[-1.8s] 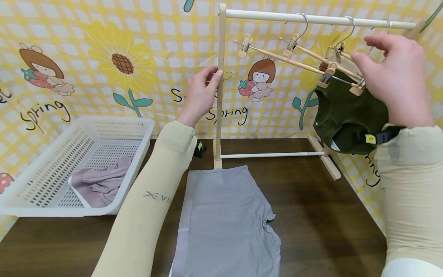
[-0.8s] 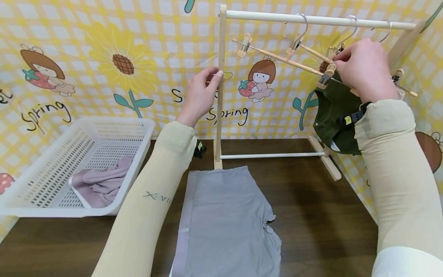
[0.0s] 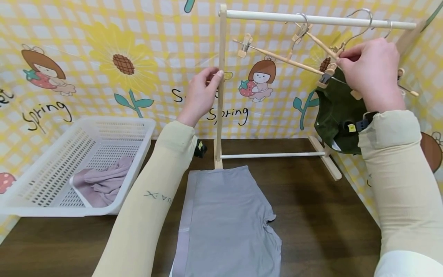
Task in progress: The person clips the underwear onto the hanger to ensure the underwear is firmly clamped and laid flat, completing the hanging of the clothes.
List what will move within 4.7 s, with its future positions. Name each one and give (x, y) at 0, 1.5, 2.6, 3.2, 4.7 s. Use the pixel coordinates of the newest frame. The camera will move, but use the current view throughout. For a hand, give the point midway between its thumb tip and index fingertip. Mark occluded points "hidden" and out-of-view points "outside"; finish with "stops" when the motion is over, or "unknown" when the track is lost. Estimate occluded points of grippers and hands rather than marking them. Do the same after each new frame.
wooden clip hanger: (339, 60) (328, 90) (291, 138) (272, 150) (242, 168)
left hand: (215, 71) (215, 70) (215, 70) (218, 80) (232, 171)
right hand: (330, 58) (317, 92) (282, 138) (267, 152) (240, 161)

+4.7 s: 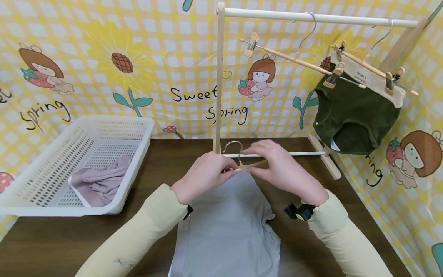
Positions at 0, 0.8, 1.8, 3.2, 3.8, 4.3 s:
wooden clip hanger: (240, 168) (195, 188) (172, 213) (168, 210) (173, 213) (173, 213)
left hand: (230, 171) (193, 185) (168, 215) (159, 208) (163, 210) (171, 185)
right hand: (238, 162) (239, 183) (234, 204) (234, 205) unknown

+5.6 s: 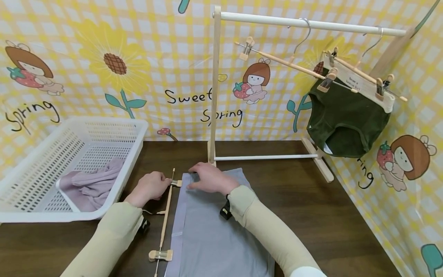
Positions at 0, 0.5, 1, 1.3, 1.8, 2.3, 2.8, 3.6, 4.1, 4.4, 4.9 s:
left hand: (162, 184) (167, 176) (172, 181) (171, 185) (168, 180) (167, 175) (170, 175) (165, 174) (166, 170) (170, 190) (155, 229)
right hand: (181, 178) (182, 174) (183, 177) (182, 177) (182, 173) (184, 171) (181, 166) (189, 173) (187, 184) (189, 191) (185, 202)

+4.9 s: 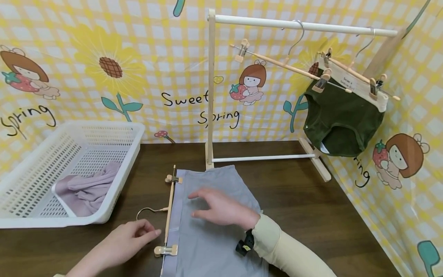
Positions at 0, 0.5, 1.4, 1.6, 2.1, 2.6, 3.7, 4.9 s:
wooden clip hanger: (169, 210) (169, 210) (164, 214) (164, 211) (167, 203) (167, 204) (167, 198) (168, 193)
gray boxer underwear: (212, 224) (212, 224) (212, 224) (212, 224) (212, 219) (212, 218) (213, 215) (211, 211)
left hand: (153, 232) (153, 255) (148, 255) (145, 253) (145, 240) (145, 239) (143, 232) (147, 225)
right hand: (183, 204) (177, 245) (177, 247) (176, 249) (167, 263) (159, 267) (174, 254) (174, 230)

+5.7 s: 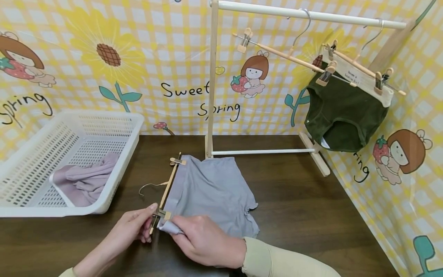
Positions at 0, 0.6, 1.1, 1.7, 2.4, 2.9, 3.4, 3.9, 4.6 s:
wooden clip hanger: (170, 185) (170, 186) (170, 185) (181, 180) (200, 180) (211, 170) (227, 159) (246, 149) (271, 137)
gray boxer underwear: (210, 205) (205, 213) (204, 214) (200, 220) (207, 219) (211, 214) (216, 201) (231, 186) (255, 169)
left hand: (148, 215) (159, 211) (159, 207) (162, 211) (172, 205) (180, 188) (172, 153) (181, 125) (202, 89)
right hand: (164, 230) (160, 232) (169, 214) (183, 181) (192, 172) (204, 162) (219, 155) (237, 144) (261, 130)

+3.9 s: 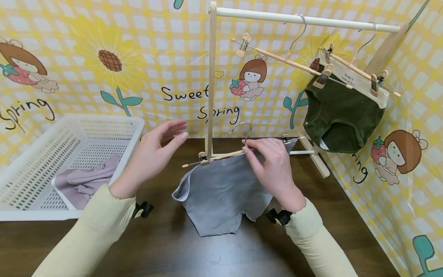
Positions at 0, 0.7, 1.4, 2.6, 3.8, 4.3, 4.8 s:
wooden clip hanger: (245, 151) (269, 139) (274, 138) (321, 105) (323, 86) (340, 63) hidden
gray boxer underwear: (230, 188) (254, 171) (256, 166) (297, 128) (293, 114) (312, 101) hidden
left hand: (181, 128) (201, 93) (206, 87) stops
right hand: (236, 146) (260, 132) (267, 134) (312, 94) (312, 76) (329, 56) unknown

